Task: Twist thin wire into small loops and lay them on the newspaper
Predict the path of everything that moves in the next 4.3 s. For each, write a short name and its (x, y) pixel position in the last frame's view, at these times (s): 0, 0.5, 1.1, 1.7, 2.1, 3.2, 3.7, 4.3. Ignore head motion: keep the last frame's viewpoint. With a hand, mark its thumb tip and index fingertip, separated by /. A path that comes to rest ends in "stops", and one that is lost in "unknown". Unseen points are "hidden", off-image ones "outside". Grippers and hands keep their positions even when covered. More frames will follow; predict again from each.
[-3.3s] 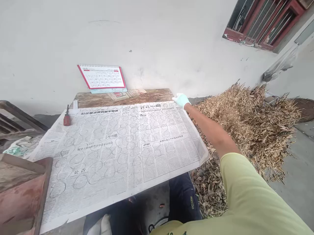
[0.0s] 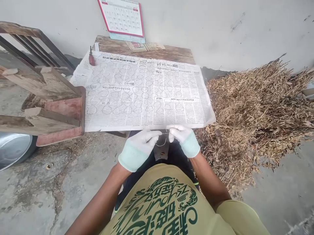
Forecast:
thin metal wire: (164, 139) (160, 142) (158, 141) (161, 144) (161, 144) (156, 148) (155, 147) (154, 143)
left hand: (157, 136)/(162, 135) (155, 138)/(160, 138) (153, 137)/(158, 137) (158, 143)/(162, 145) (157, 143)/(160, 146) (153, 148)/(155, 149) (150, 148)/(153, 148) (150, 143)/(152, 142)
right hand: (170, 130)/(165, 128) (167, 133)/(163, 130) (166, 133)/(162, 136) (164, 132)/(168, 140) (168, 127)/(169, 136) (165, 145)/(178, 144) (169, 143)/(175, 139) (167, 141)/(172, 139)

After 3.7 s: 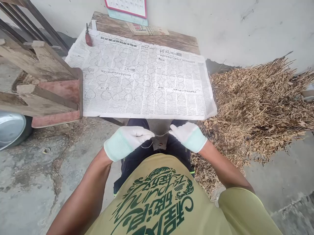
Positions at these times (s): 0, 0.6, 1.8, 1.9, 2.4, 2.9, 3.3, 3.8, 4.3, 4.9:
thin metal wire: (155, 136) (154, 132) (155, 130) (156, 132) (156, 131) (155, 131) (155, 129) stops
left hand: (151, 135)/(153, 136) (151, 131)/(152, 130) (150, 128)/(153, 129) (151, 132)/(155, 132) (155, 134)/(156, 138) (154, 134)/(155, 137) stops
right hand: (169, 132)/(175, 130) (167, 131)/(172, 130) (169, 128)/(168, 126) (169, 129)/(168, 129) (167, 128)/(167, 129) (165, 126)/(167, 128) (166, 126)/(166, 126) (165, 125)/(163, 124) stops

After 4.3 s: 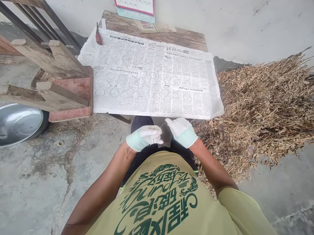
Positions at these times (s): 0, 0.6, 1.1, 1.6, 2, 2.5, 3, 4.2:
thin metal wire: (161, 127) (161, 127) (153, 137) (155, 131) (156, 131) (161, 124) (161, 125) (157, 129)
left hand: (159, 132)/(159, 134) (159, 132)/(160, 133) (156, 128)/(156, 131) (153, 120)/(151, 124) (152, 122)/(153, 126) (154, 124)/(157, 132) (155, 124)/(158, 126) (155, 131)/(153, 138)
right hand: (172, 125)/(168, 123) (172, 125)/(168, 122) (174, 119)/(172, 115) (155, 135)/(153, 139) (163, 129)/(161, 136) (165, 126)/(165, 134) (165, 126)/(168, 134) (161, 138)/(159, 135)

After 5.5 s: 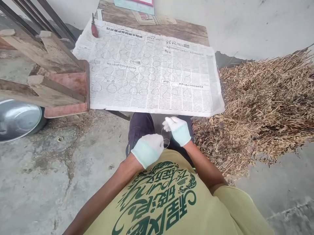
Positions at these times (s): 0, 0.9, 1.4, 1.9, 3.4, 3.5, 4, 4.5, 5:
thin metal wire: (164, 136) (161, 136) (161, 136) (152, 126) (161, 139) (161, 139) (154, 122) (155, 127) (159, 130)
left hand: (159, 142)/(157, 148) (158, 139)/(152, 145) (158, 140)/(154, 146) (155, 135)/(153, 143) (160, 142)/(163, 144) (160, 143)/(163, 146) (153, 132)/(158, 131) (156, 132)/(158, 137) (157, 133)/(160, 133)
right hand: (165, 117)/(163, 124) (165, 118)/(160, 125) (164, 121)/(162, 127) (158, 131)/(159, 137) (163, 131)/(159, 131) (163, 132)/(160, 133) (163, 128)/(159, 131) (163, 132)/(163, 136) (165, 133)/(165, 138)

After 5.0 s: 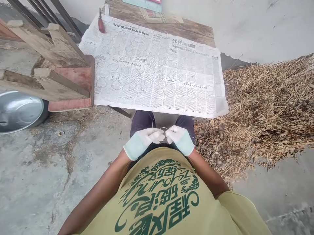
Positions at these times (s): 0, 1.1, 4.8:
left hand: (161, 132)/(162, 132) (151, 128)/(152, 128) (148, 124)/(147, 131)

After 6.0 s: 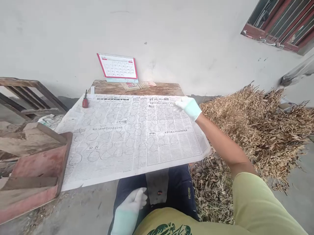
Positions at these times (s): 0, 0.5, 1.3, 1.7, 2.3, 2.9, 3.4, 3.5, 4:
thin metal wire: hidden (145, 169) (136, 178) (141, 180) (139, 181) (143, 194) (142, 192) (140, 191) (138, 212)
left hand: (143, 188)/(145, 191) (139, 172)/(142, 164) (133, 181)/(137, 174) (131, 181)/(138, 177) (136, 183)/(139, 175) (147, 197)/(147, 199) (140, 202)/(144, 201) (139, 205)/(142, 204) (138, 214)/(140, 217)
right hand: (175, 104)/(175, 106) (151, 157)/(151, 161) (136, 192)/(136, 191) (146, 180)/(143, 181) (141, 183)/(141, 194) (141, 187)/(142, 185) (143, 164)/(142, 178) (144, 162)/(144, 174) (137, 205)/(150, 195)

